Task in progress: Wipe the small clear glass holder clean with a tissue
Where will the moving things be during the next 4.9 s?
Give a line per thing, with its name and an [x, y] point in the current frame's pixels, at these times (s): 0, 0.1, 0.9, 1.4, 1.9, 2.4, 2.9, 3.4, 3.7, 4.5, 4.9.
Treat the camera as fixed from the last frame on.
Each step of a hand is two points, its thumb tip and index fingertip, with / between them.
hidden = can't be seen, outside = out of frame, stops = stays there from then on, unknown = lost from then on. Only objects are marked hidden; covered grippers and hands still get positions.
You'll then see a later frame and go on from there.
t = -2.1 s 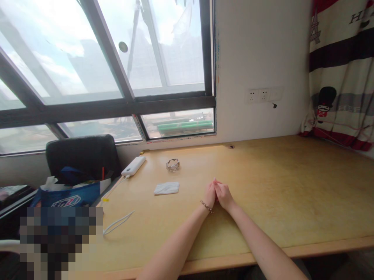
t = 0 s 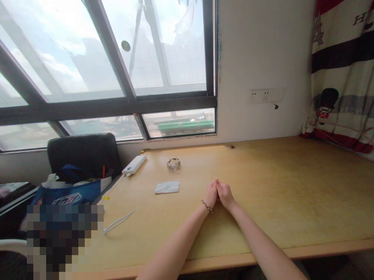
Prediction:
white tissue: [167, 187] [167, 187] [167, 187] [167, 187] [198, 176] [216, 183] [216, 174] [218, 178] stops
left hand: [219, 179]/[221, 189] [219, 179]/[221, 189] [219, 180]/[221, 190] [202, 177]/[194, 172] [217, 187]/[217, 180] [212, 184]/[207, 184] [217, 184]/[218, 185] [214, 177]/[216, 179] [215, 178]/[216, 180] [211, 180]/[210, 181] [212, 179]/[212, 179]
right hand: [217, 182]/[214, 194] [217, 182]/[215, 194] [217, 181]/[215, 193] [221, 178]/[216, 190] [222, 178]/[217, 189] [226, 177]/[221, 183] [221, 176]/[216, 176] [221, 179]/[220, 173] [219, 178]/[221, 172] [223, 179]/[224, 176] [222, 179]/[221, 177]

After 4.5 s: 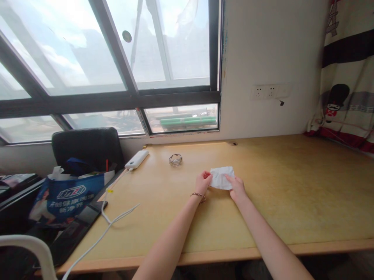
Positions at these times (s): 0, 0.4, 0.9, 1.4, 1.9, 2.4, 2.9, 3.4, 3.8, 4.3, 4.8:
white tissue: [222, 178] [220, 177] [217, 173] [215, 172] [214, 172] [216, 173] [216, 172] [219, 175] [219, 172] [219, 175] [225, 176]
small clear glass holder: [175, 160] [175, 160] [175, 160] [175, 160] [175, 160] [175, 160] [175, 160] [175, 160] [175, 160] [181, 160] [221, 170]
left hand: [213, 176]/[212, 177] [214, 175]/[214, 175] [210, 172]/[210, 174] [209, 171]/[209, 173] [207, 170]/[207, 172] [210, 171]/[209, 173] [209, 170]/[209, 172] [211, 172]/[213, 173] [182, 164]/[181, 159] [183, 166]/[184, 162] [222, 183]/[224, 178]
right hand: [225, 175]/[226, 173] [224, 175]/[223, 174] [219, 182]/[220, 173] [225, 175]/[224, 173] [222, 176]/[223, 172] [223, 175]/[222, 173] [227, 171]/[227, 173] [224, 175]/[224, 172] [224, 174]/[222, 175] [223, 175]/[220, 176] [228, 171]/[223, 169]

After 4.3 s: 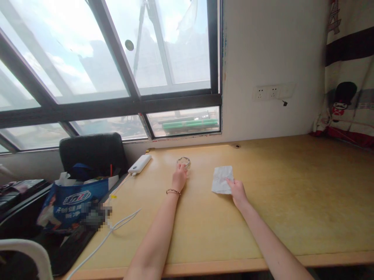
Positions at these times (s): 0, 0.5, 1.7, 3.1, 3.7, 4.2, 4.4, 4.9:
white tissue: [222, 180] [226, 180] [224, 187] [223, 187] [227, 196] [226, 191] stops
small clear glass holder: [183, 164] [224, 175] [213, 178] [220, 184] [220, 180] [223, 180] [219, 180] [221, 182]
left hand: [186, 170]/[186, 166] [225, 187]/[228, 182] [219, 183]/[212, 181] [219, 183]/[219, 181] [225, 189]/[224, 181] [219, 182]/[222, 178] [212, 177]/[218, 176] [225, 190]/[223, 179]
right hand: [226, 179]/[224, 180] [232, 175]/[226, 173] [223, 181]/[221, 176] [225, 181]/[223, 186] [229, 179]/[227, 187] [231, 177]/[229, 178] [225, 179]/[222, 183] [227, 182]/[224, 183]

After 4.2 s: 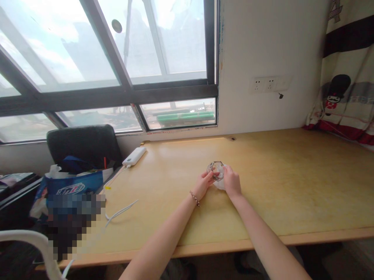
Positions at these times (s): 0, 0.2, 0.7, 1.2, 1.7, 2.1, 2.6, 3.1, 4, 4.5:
white tissue: [219, 181] [218, 182] [217, 183] [218, 180] [215, 177] [216, 179] [217, 180] [222, 180] [212, 186] [218, 180]
left hand: [213, 172]/[216, 169] [206, 167]/[212, 167] [218, 180]/[216, 170] [213, 175]/[214, 177] [213, 172]/[209, 169] [213, 173]/[212, 174] [211, 172]/[213, 177] [223, 184]/[220, 172] [210, 172]/[211, 177] [216, 176]/[218, 173]
right hand: [224, 168]/[223, 169] [219, 169]/[216, 174] [221, 172]/[218, 173] [218, 170]/[214, 169] [223, 165]/[212, 167] [218, 173]/[215, 168] [217, 173]/[213, 174] [223, 173]/[221, 178] [213, 178]/[212, 181] [220, 170]/[216, 177]

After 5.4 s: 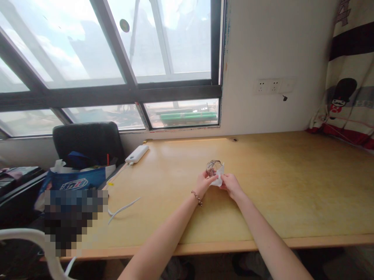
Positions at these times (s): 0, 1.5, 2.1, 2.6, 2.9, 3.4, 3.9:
left hand: [218, 176]/[217, 171] [219, 178]/[219, 177] [211, 171]/[212, 178] [212, 173]/[213, 180] [212, 171]/[215, 178] [214, 176]/[214, 180] [217, 175]/[218, 177]
right hand: [219, 174]/[216, 179] [224, 171]/[221, 178] [217, 175]/[217, 183] [216, 175]/[218, 184] [214, 180]/[215, 182] [219, 173]/[222, 185] [224, 170]/[223, 182]

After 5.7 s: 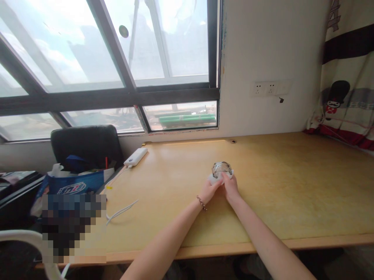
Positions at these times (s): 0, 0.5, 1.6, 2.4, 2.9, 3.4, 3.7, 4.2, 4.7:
white tissue: [217, 176] [211, 179] [208, 186] [213, 186] [208, 172] [212, 184] [209, 180] [200, 170] [213, 176]
small clear glass holder: [222, 171] [213, 175] [213, 185] [213, 173] [212, 176] [212, 171] [214, 171] [215, 173] [218, 172]
left hand: [223, 181]/[223, 176] [209, 176]/[210, 179] [209, 179]/[207, 182] [210, 176]/[211, 183] [204, 176]/[206, 173] [215, 176]/[216, 180] [213, 174]/[211, 180] [198, 171]/[198, 164] [210, 179]/[216, 175]

